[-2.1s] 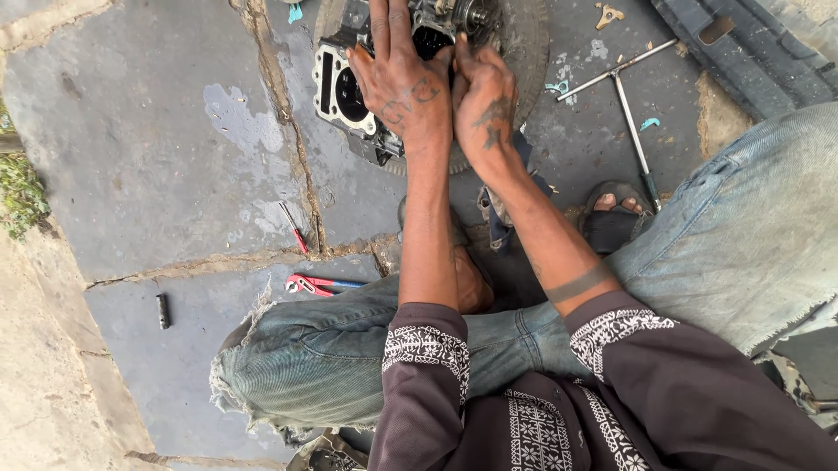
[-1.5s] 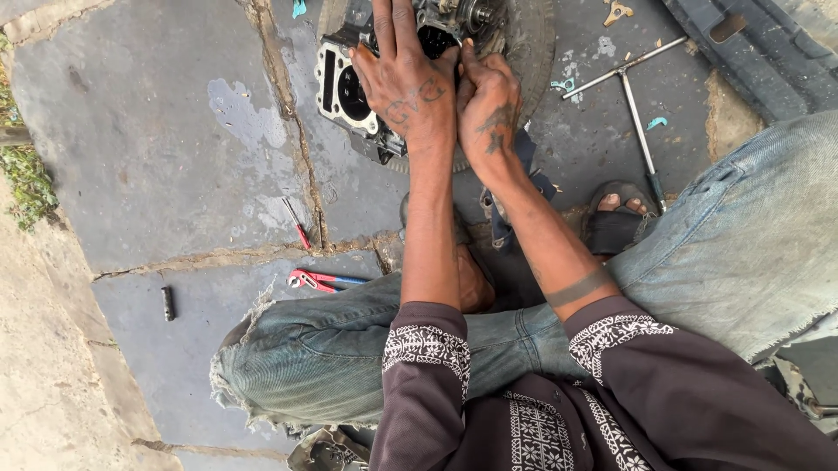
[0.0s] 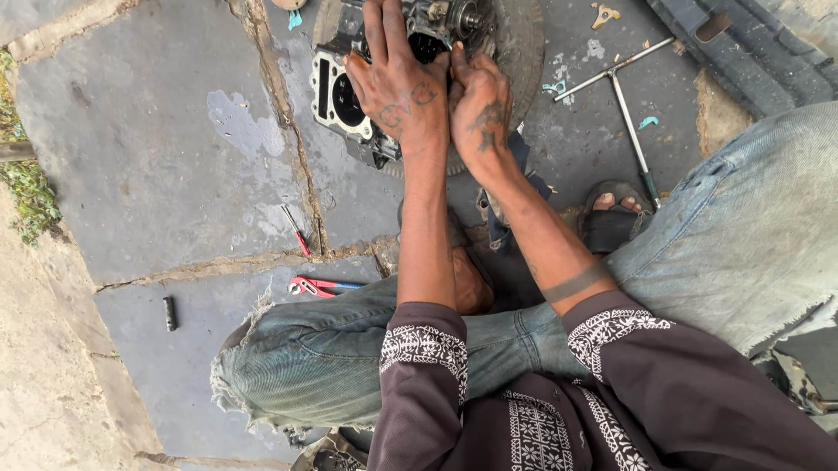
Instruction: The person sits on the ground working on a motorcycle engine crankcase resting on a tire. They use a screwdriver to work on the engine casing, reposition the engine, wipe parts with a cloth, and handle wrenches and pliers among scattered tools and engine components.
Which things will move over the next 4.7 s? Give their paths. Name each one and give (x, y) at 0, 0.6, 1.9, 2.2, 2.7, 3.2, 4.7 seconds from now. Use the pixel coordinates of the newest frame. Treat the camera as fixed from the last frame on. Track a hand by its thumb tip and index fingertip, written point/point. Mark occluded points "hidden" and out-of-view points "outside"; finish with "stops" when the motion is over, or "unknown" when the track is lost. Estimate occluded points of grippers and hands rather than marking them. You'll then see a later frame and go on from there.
right hand: (460, 62)/(452, 45) (457, 58)/(451, 49) (456, 59)/(451, 32) (454, 60)/(450, 49) (451, 59)/(447, 53) (452, 57)/(447, 50) (468, 80)/(457, 58)

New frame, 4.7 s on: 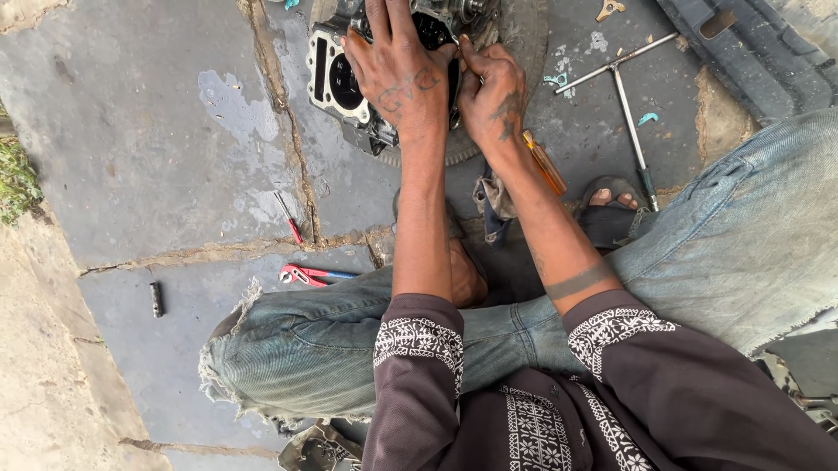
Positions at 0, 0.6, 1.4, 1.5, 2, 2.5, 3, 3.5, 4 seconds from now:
orange-handled screwdriver: (524, 135) (524, 125) (520, 125) (518, 119) (520, 125) (519, 114) stops
right hand: (473, 65)/(462, 41) (473, 64)/(460, 35) (471, 61)/(458, 34) (467, 54)/(456, 30) (471, 55)/(456, 27) (464, 46)/(454, 21) stops

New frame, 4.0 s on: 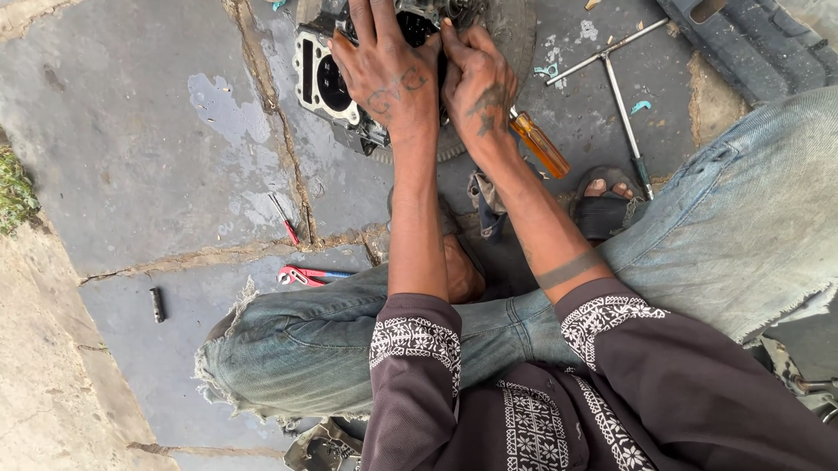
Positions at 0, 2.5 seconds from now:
motorcycle engine crankcase: (389, 58) (370, 92)
orange-handled screwdriver: (512, 114) (529, 193)
blue-grey cloth rag: (486, 198) (484, 69)
left hand: (425, 32)/outside (357, 30)/(350, 30)
right hand: (452, 47)/(443, 22) (485, 64)/(495, 39)

